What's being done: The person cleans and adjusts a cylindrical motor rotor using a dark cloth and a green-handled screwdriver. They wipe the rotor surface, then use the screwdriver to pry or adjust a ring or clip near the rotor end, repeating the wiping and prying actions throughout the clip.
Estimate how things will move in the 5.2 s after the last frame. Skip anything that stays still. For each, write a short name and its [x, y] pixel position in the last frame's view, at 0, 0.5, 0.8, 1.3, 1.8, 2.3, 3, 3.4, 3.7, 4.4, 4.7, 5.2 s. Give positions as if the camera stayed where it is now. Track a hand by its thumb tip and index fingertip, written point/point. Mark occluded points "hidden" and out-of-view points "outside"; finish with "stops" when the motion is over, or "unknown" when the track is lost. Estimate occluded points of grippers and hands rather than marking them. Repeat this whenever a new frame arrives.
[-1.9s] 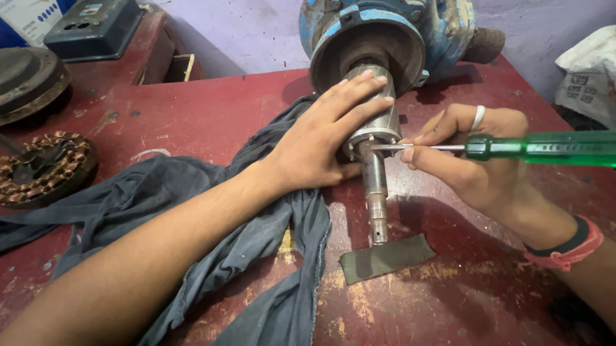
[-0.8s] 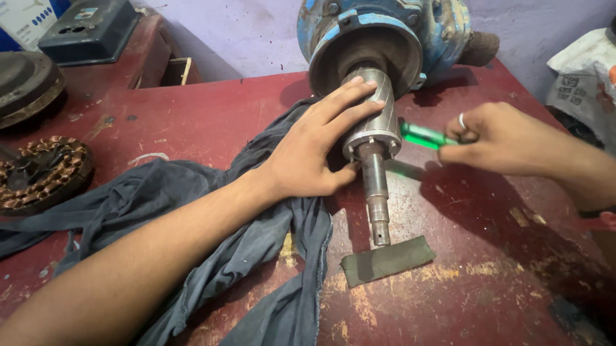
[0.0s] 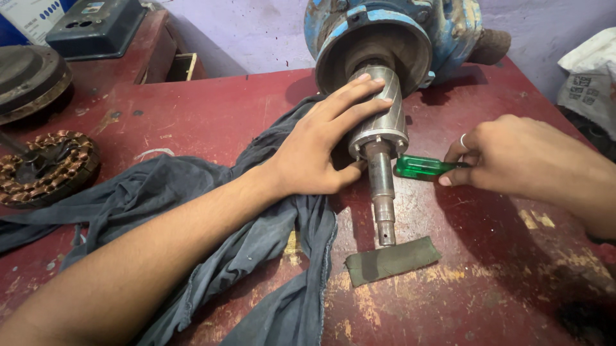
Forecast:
green-handled screwdriver: [452, 170] [529, 179] stops
dark sandpaper strip: [392, 260] [362, 271] [356, 271] [358, 278] [387, 165] [382, 164] [377, 159] [381, 165] [382, 167] [377, 165] [379, 165] [383, 170]
left hand: [358, 163]/[386, 102] [358, 164]/[386, 102] [357, 168]/[389, 103] [365, 152]/[385, 106] [371, 149]/[389, 107] [378, 158]/[382, 100] [381, 166]/[386, 101] [380, 159]/[347, 77] [379, 162]/[330, 85] [375, 167]/[335, 80] [379, 167]/[337, 83] [379, 169]/[339, 86]
right hand: [454, 183]/[459, 169] [375, 306]/[375, 272] [392, 293]/[385, 275] [387, 281]/[376, 265] [398, 188]/[400, 172] [393, 203]/[404, 161] [367, 208]/[391, 152] [394, 156]/[400, 174] [392, 159]/[415, 188] [388, 161]/[426, 186] stops

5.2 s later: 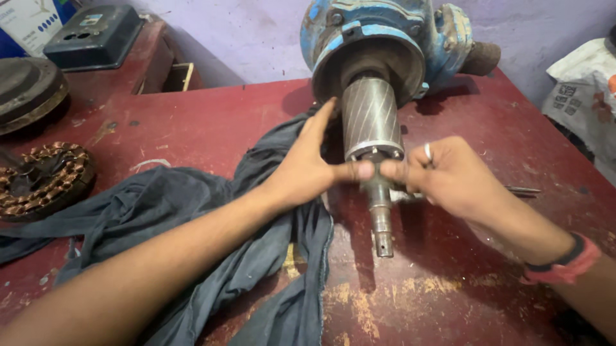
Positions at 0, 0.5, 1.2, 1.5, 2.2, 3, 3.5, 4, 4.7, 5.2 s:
dark sandpaper strip: [376, 177] [377, 189] [376, 191] [373, 192] [372, 190] [370, 180] [372, 193] [368, 173] [369, 186] [376, 171]
left hand: [372, 177]/[331, 95] [372, 185]/[336, 101] [371, 187]/[339, 103] [368, 187]/[337, 102] [364, 176]/[343, 104] [363, 182]/[351, 105] [362, 189]/[353, 110] [363, 174]/[351, 109] [363, 183]/[352, 107] [361, 167]/[352, 118]
right hand: [385, 170]/[416, 193] [382, 175]/[422, 193] [382, 175]/[423, 198] [379, 177]/[416, 202] [378, 170]/[411, 205] [374, 172]/[409, 208] [376, 177]/[408, 209] [376, 169]/[408, 205] [374, 175]/[406, 213] [357, 172]/[389, 217]

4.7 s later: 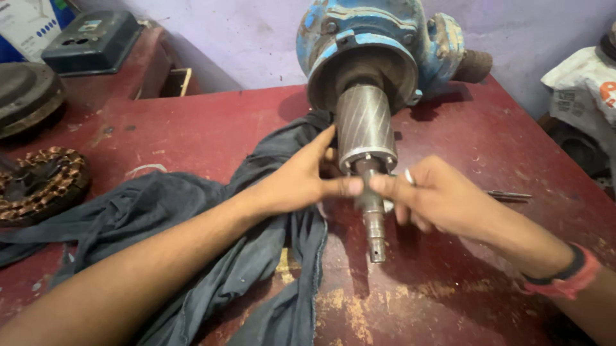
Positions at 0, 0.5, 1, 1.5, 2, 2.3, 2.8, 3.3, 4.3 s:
dark sandpaper strip: [368, 194] [374, 179] [362, 184] [359, 185] [356, 185] [356, 182] [357, 182] [355, 184] [354, 186]
left hand: [361, 191]/[352, 116] [359, 175]/[352, 126] [350, 154]/[365, 135] [365, 131]/[378, 149] [369, 130]/[376, 147] [357, 129]/[380, 146] [361, 125]/[381, 142] [359, 127]/[383, 151] [373, 131]/[375, 146]
right hand: [373, 183]/[404, 222] [356, 181]/[387, 226] [371, 168]/[371, 214] [361, 166]/[368, 212] [362, 168]/[367, 212] [366, 170]/[363, 210] [366, 173]/[364, 209] stops

